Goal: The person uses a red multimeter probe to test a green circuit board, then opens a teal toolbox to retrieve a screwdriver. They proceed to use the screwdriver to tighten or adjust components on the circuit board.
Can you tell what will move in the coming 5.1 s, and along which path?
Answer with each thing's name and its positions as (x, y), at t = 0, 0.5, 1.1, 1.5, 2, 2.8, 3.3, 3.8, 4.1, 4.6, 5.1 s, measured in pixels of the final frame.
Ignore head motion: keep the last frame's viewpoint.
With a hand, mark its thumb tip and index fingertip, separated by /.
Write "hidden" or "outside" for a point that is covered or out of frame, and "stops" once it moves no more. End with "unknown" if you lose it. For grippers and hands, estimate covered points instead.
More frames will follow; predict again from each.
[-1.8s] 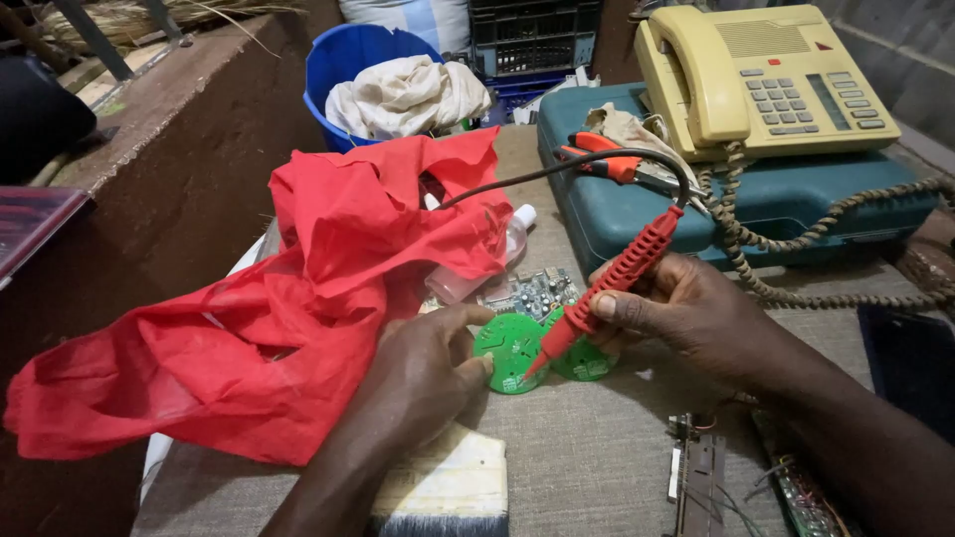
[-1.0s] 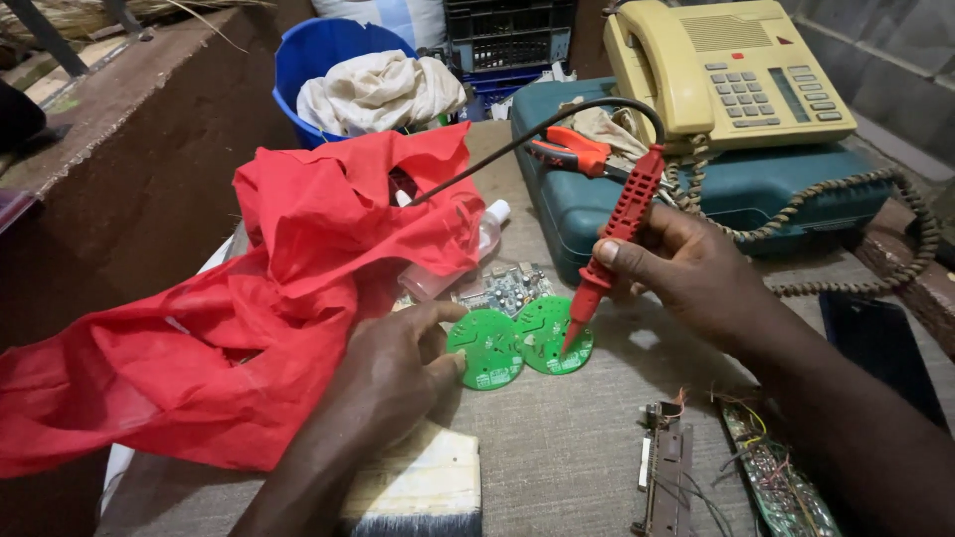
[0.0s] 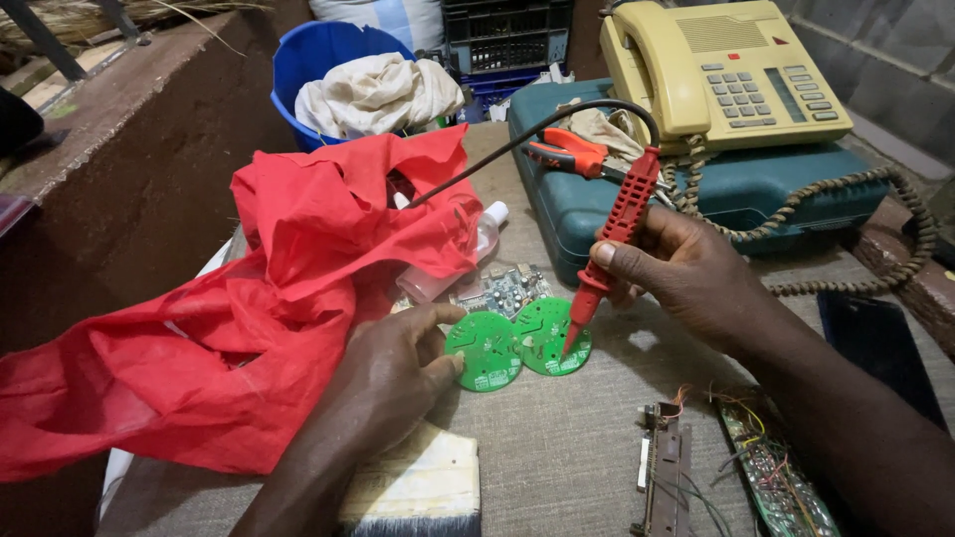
red test probe: (612, 245) (610, 246) (610, 248) (610, 248) (610, 248) (625, 232) stops
right hand: (599, 257)/(596, 249) (597, 258)/(595, 250) (595, 260)/(594, 253) (596, 260)/(593, 253) (597, 260)/(594, 254) (611, 237)/(608, 235) stops

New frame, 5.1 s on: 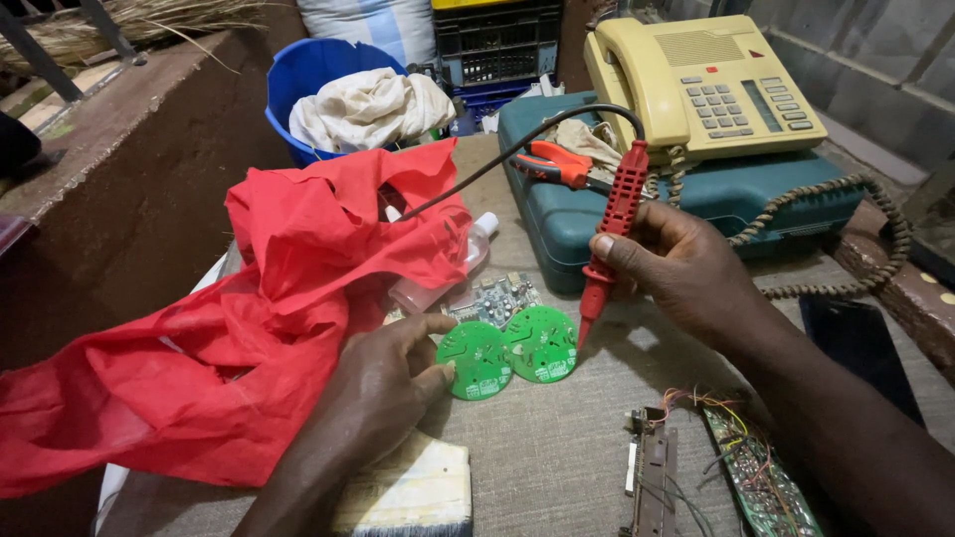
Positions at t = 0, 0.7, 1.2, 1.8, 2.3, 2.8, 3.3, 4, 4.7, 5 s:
red test probe: (613, 239) (629, 242) (655, 229) (658, 230) (639, 234) (657, 226) (640, 226) (641, 232) (616, 233) (603, 235)

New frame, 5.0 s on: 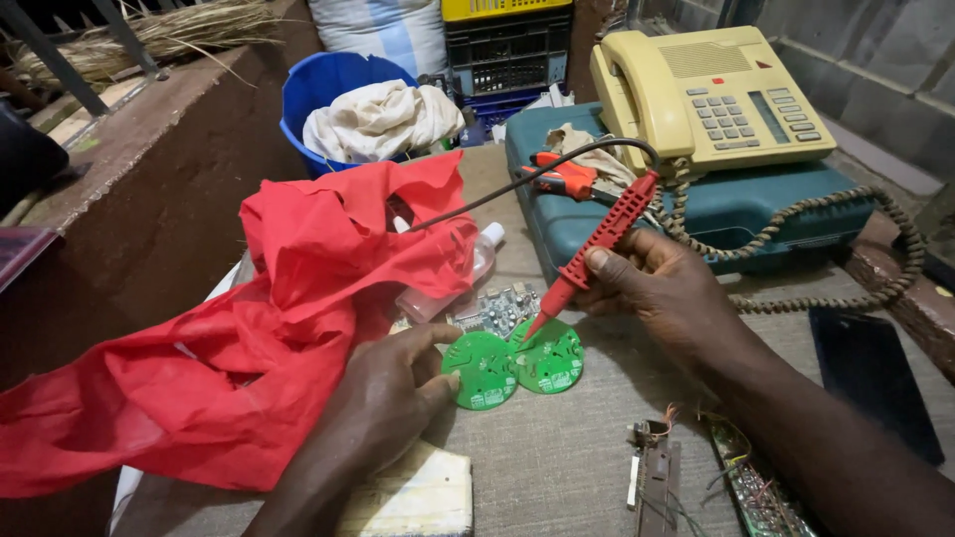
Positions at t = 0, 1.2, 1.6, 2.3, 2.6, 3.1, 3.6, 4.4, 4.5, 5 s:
red test probe: (594, 254) (612, 244) (634, 230) (625, 256) stops
round green circuit board: (479, 370) (472, 369) (472, 370) (471, 369) (470, 369) (470, 369) (483, 401) (475, 408) (475, 407) (461, 375)
round green circuit board: (545, 355) (545, 355) (545, 355) (545, 355) (543, 355) (546, 354) (568, 376) (569, 380) (565, 379) (546, 373)
left hand: (454, 383)/(463, 341) (447, 380)/(458, 339) (448, 379)/(455, 337) (448, 378)/(458, 337) (449, 378)/(457, 336) (447, 377)/(454, 336) (427, 416)/(460, 398) (476, 406)/(477, 361) (475, 402)/(476, 367) (450, 363)/(455, 357)
right hand: (592, 258)/(584, 260) (613, 241)/(609, 248) (629, 229)/(627, 240) (587, 296)/(590, 257) (554, 355)/(554, 318) (589, 345)/(586, 345) (614, 408)/(600, 380) (583, 420)/(553, 341) (579, 415)/(550, 341) (564, 366)/(554, 358)

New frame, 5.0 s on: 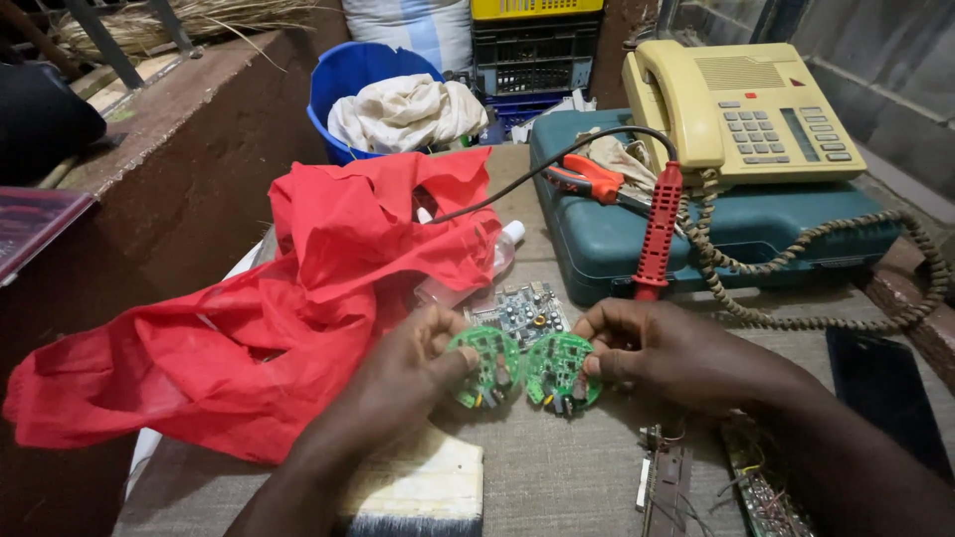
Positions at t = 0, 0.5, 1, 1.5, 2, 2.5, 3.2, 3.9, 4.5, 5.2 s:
round green circuit board: (563, 371) (563, 350) (565, 351) (565, 354) (565, 360) (562, 373) (560, 399) (565, 369) (558, 342) (563, 355)
left hand: (472, 354)/(476, 348) (467, 341)/(491, 321) (465, 340)/(491, 320) (465, 342)/(492, 320) (467, 341)/(491, 319) (466, 339)/(492, 318) (458, 335)/(486, 319) (462, 335)/(488, 317) (458, 339)/(487, 316) (456, 345)/(482, 316)
right hand: (583, 366)/(574, 357) (593, 342)/(592, 337) (591, 341)/(588, 339) (588, 342)/(590, 343) (586, 346)/(590, 349) (582, 354)/(583, 358) (580, 383)/(565, 374) (584, 358)/(575, 352) (587, 330)/(573, 325) (590, 348)/(570, 335)

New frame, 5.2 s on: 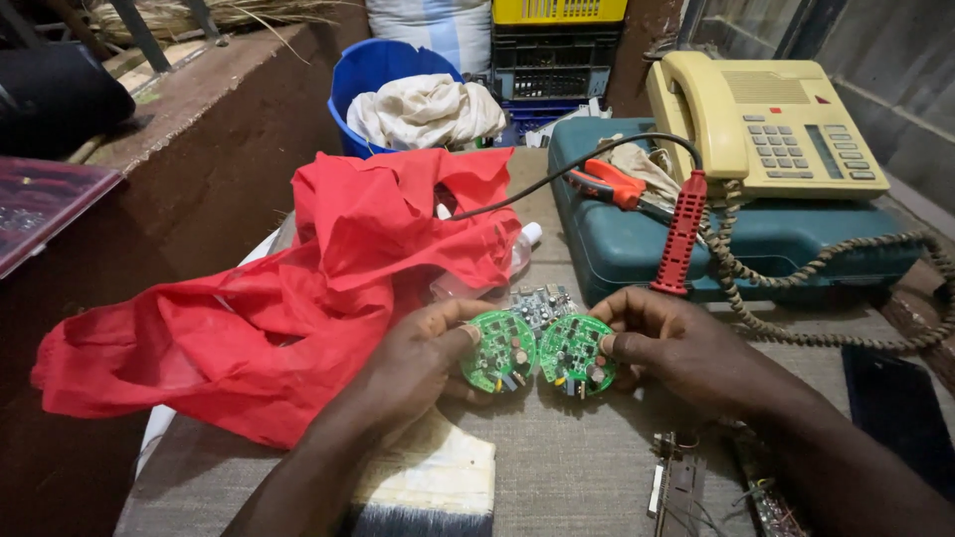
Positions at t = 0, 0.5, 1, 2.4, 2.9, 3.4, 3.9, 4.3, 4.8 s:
round green circuit board: (498, 351) (498, 353) (502, 370) (520, 338) (506, 331) (515, 334) (515, 336) (498, 378) (501, 375)
round green circuit board: (577, 355) (577, 359) (581, 369) (584, 365) (586, 328) (578, 336) (578, 337) (580, 387) (588, 385)
left hand: (473, 339)/(497, 312) (477, 339)/(501, 313) (470, 339)/(495, 302) (520, 353)/(522, 328) (508, 345)/(514, 321) (508, 348)/(513, 324) (508, 350)/(517, 328) (493, 412)/(512, 366) (498, 366)/(481, 372)
right hand: (606, 349)/(585, 336) (601, 355)/(583, 342) (605, 356)/(576, 348) (586, 319)/(561, 347) (584, 350)/(591, 349) (602, 364)/(561, 323) (600, 366)/(557, 330) (596, 444)/(572, 394) (712, 216)/(727, 200)

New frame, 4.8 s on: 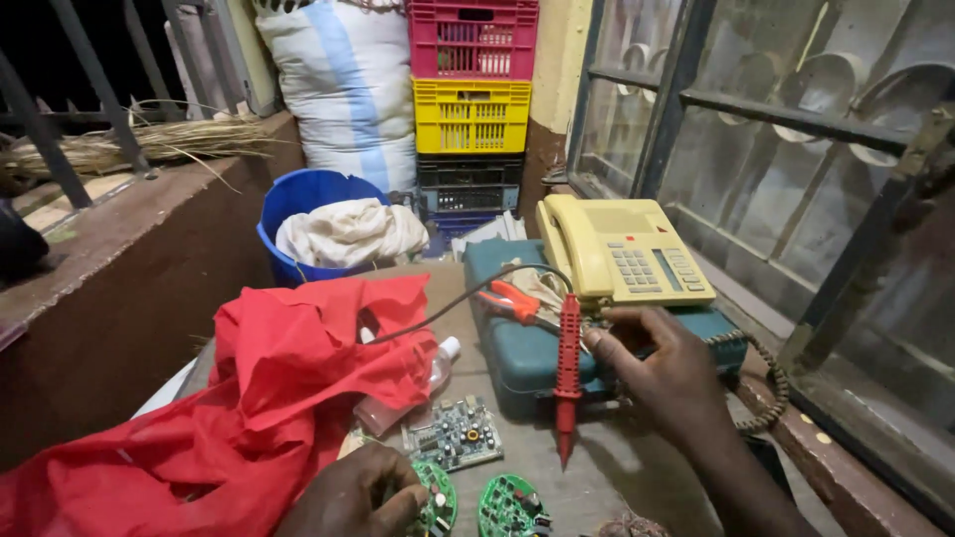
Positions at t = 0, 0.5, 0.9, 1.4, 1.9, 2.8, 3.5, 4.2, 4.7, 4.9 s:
red test probe: (567, 379) (554, 412) (568, 425) (535, 417) (505, 425) (515, 446) stops
orange-handled pliers: (516, 303) (516, 303) (516, 303) (508, 303) (461, 300) hidden hidden hidden hidden hidden
cream corded desk telephone: (624, 251) (624, 251) (624, 251) (624, 251) (624, 251) (615, 254) (603, 258) (369, 272) (369, 302) (361, 307)
left hand: (426, 491)/(410, 499) (410, 482)/(403, 487) (396, 494)/(419, 459) (398, 493)/(388, 509) (405, 499)/(401, 502) (432, 496)/(427, 477) (425, 508)/(431, 479) (435, 498)/(429, 477) (423, 495)/(430, 468) (422, 492)/(425, 472)
right hand: (591, 339)/(602, 322) (557, 330)/(553, 320) (582, 301)/(571, 288) (507, 328)/(534, 319) (444, 322)/(487, 320) (648, 248)/(666, 278) (637, 256)/(631, 265) (415, 264)/(410, 276) (423, 320)/(416, 331) (481, 336)/(471, 335)

